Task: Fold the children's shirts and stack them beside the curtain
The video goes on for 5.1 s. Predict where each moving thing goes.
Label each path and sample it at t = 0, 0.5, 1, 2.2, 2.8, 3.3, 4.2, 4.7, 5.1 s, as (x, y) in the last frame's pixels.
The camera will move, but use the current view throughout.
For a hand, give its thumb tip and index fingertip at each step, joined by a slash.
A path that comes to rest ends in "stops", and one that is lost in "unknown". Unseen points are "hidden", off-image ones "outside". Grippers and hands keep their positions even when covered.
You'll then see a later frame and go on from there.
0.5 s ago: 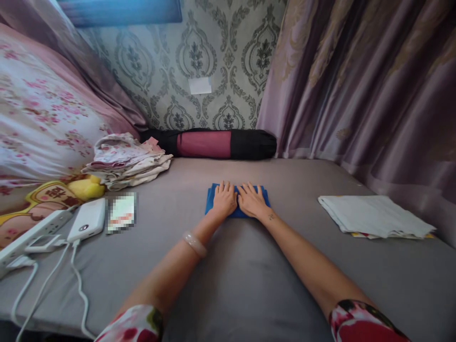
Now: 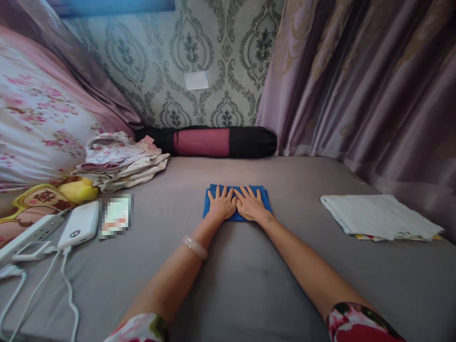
left hand: (236, 198)/(233, 189) (236, 197)/(233, 189) (236, 198)/(235, 188) (225, 193)/(216, 186) (222, 191)/(217, 187) (221, 200)/(215, 193) (214, 203)/(213, 196) (207, 201)/(212, 196) (200, 202)/(206, 195)
right hand: (238, 201)/(235, 190) (238, 200)/(235, 190) (238, 200)/(235, 190) (252, 193)/(258, 187) (253, 193)/(258, 187) (249, 196)/(254, 187) (224, 200)/(231, 190) (221, 198)/(227, 188) (213, 198)/(219, 189)

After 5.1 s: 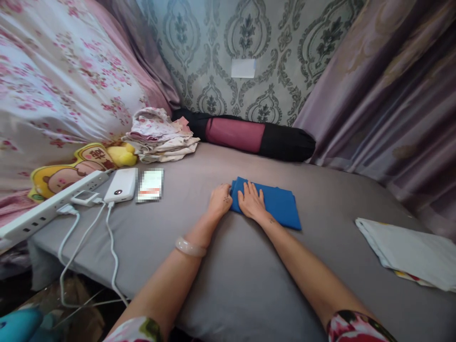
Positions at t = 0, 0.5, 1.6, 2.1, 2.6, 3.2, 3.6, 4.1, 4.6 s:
left hand: (226, 192)/(231, 186) (224, 190)/(228, 185) (218, 187)/(223, 180) (242, 199)/(246, 192) (249, 201)/(247, 192) (253, 209)/(247, 193) (257, 199)/(252, 188) (248, 182)/(247, 184) (243, 184)/(242, 184)
right hand: (240, 192)/(245, 184) (234, 186)/(239, 178) (224, 192)/(227, 184) (247, 191)/(250, 183) (255, 192)/(258, 184) (259, 197)/(262, 189) (278, 198)/(284, 191) (281, 190)/(283, 194) (280, 195)/(279, 195)

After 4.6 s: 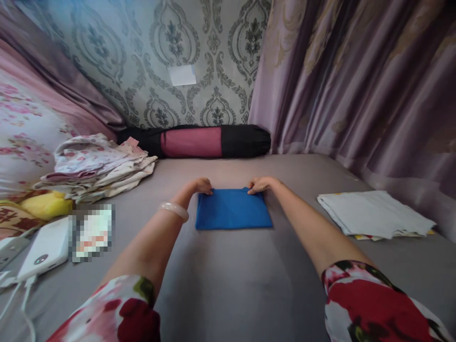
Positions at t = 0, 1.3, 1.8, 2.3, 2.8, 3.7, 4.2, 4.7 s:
blue folded children's shirt: (233, 208) (231, 178) (230, 197) stops
left hand: (211, 194)/(210, 194) (200, 174)/(209, 171) (197, 213)/(211, 210) (223, 196)/(223, 191) (237, 207)/(228, 191) (229, 193)/(231, 184) (229, 193)/(229, 183) (230, 192)/(225, 183)
right hand: (249, 194)/(249, 194) (260, 175)/(251, 172) (263, 208)/(245, 203) (239, 193)/(237, 193) (237, 199)/(236, 188) (232, 193)/(230, 184) (232, 194)/(229, 183) (235, 192)/(237, 181)

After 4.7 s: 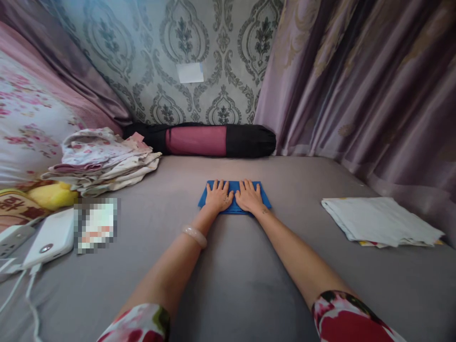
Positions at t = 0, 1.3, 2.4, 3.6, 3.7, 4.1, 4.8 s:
left hand: (233, 192)/(229, 182) (224, 188)/(218, 181) (231, 197)/(222, 188) (191, 196)/(194, 188) stops
right hand: (238, 192)/(240, 181) (247, 188)/(251, 181) (241, 192)/(250, 184) (213, 190)/(219, 180) (213, 190)/(219, 181) (206, 189)/(211, 180) (204, 188)/(208, 180)

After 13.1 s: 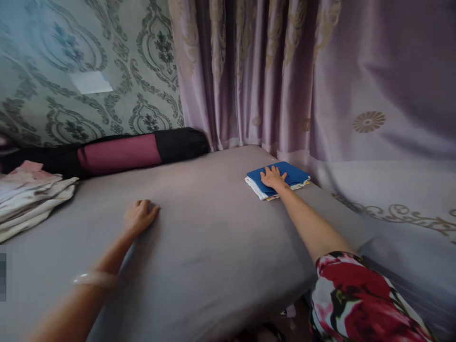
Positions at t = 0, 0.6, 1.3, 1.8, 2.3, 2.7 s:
blue folded children's shirt: (278, 177) (279, 177) (280, 178) (263, 176) (244, 173) hidden
left hand: (159, 206)/(153, 203) (142, 211)/(139, 209) (142, 212)/(138, 209) (143, 210)/(141, 205) (145, 208)/(141, 209) (41, 206)/(52, 205)
right hand: (261, 171)/(265, 168) (248, 180)/(246, 176) (264, 169)/(268, 167) unknown

